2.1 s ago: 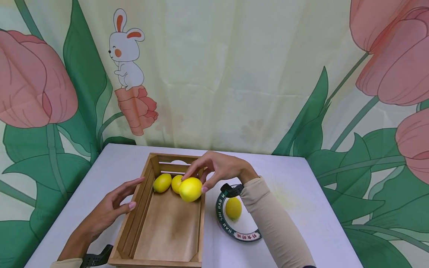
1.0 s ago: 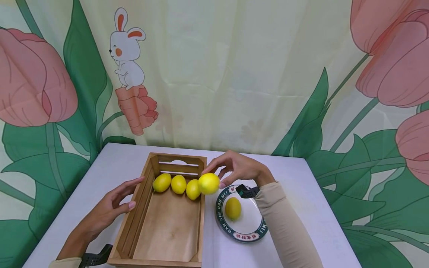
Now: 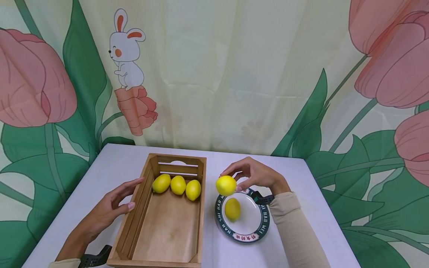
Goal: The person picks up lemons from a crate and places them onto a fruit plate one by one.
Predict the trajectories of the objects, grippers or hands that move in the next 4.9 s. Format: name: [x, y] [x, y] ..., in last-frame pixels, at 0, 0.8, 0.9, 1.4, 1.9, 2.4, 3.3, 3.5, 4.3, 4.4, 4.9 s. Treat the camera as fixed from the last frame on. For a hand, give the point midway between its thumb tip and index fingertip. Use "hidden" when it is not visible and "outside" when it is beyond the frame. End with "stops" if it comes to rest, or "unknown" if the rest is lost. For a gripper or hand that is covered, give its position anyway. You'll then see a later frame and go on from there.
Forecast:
yellow lemon: [226, 185] [235, 188] [236, 188] [240, 190] [243, 192] [244, 193] [243, 196] [243, 198] stops
right hand: [232, 183] [241, 186] [242, 187] [245, 189] [248, 191] [248, 192] [246, 196] stops

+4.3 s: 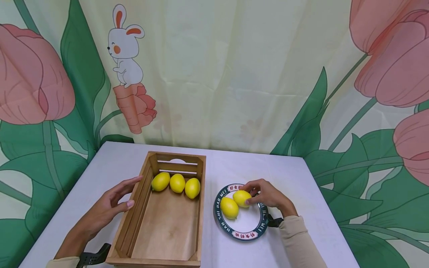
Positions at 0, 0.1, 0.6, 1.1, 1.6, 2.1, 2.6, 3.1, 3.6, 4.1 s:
right hand: [245, 198] [245, 198] [244, 197] [245, 196] [245, 188] [243, 183] [236, 175] [229, 169] [225, 167] [221, 165]

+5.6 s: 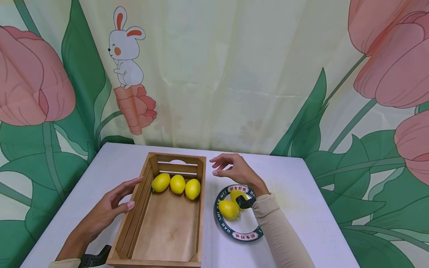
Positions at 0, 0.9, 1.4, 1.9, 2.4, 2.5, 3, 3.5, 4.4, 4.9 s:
right hand: [214, 168] [207, 163] [200, 159] [187, 154] [174, 152] [172, 152] [158, 151] [152, 151] [152, 173] [156, 181]

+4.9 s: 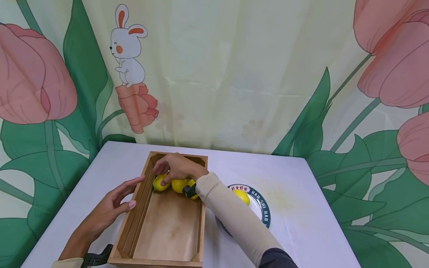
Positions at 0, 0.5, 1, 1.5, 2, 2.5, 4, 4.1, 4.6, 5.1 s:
yellow lemon: [162, 182] [161, 182] [160, 189] [163, 200] [163, 206] [166, 213] [156, 219] [155, 219] [151, 216] [153, 214]
right hand: [158, 180] [160, 183] [160, 190] [162, 200] [162, 208] [163, 215] [153, 218] [152, 218] [150, 215] [151, 212]

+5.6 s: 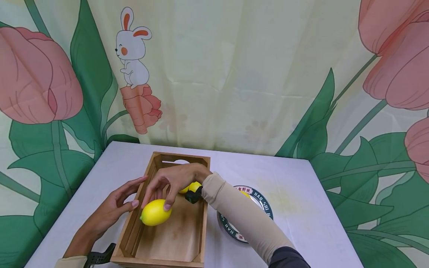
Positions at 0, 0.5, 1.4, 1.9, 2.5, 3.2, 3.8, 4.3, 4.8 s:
yellow lemon: [156, 212] [158, 210] [170, 204] [179, 199] [190, 199] [202, 197] [214, 197] [225, 196] [233, 195]
right hand: [154, 210] [157, 207] [170, 200] [180, 195] [192, 195] [207, 195] [218, 194] [229, 193] [238, 192]

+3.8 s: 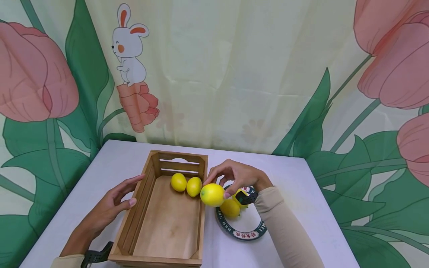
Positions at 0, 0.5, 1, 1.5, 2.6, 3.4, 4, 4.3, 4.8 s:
yellow lemon: [212, 195] [223, 194] [231, 193] [240, 190] [256, 193] [254, 192] [252, 193] [253, 193] [254, 198]
right hand: [216, 192] [227, 191] [236, 190] [245, 188] [259, 191] [256, 191] [254, 192] [255, 192] [257, 186]

